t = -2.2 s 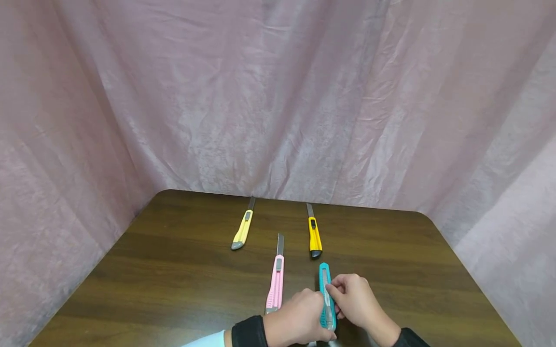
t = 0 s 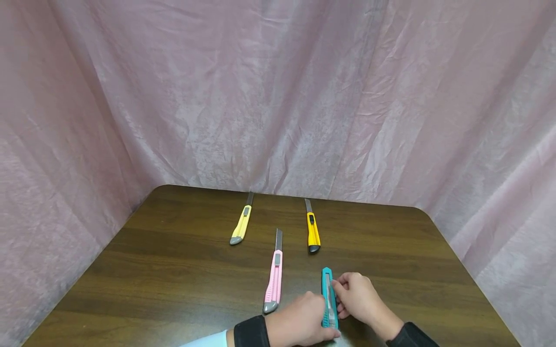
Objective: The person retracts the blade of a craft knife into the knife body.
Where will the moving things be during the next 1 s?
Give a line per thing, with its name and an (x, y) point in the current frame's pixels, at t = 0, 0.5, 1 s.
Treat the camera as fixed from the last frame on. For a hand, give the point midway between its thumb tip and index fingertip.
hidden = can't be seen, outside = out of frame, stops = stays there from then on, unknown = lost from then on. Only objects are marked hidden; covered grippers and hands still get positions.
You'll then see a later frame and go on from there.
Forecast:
left hand: (328, 328) (321, 270) (310, 270)
right hand: (329, 286) (325, 246) (312, 219)

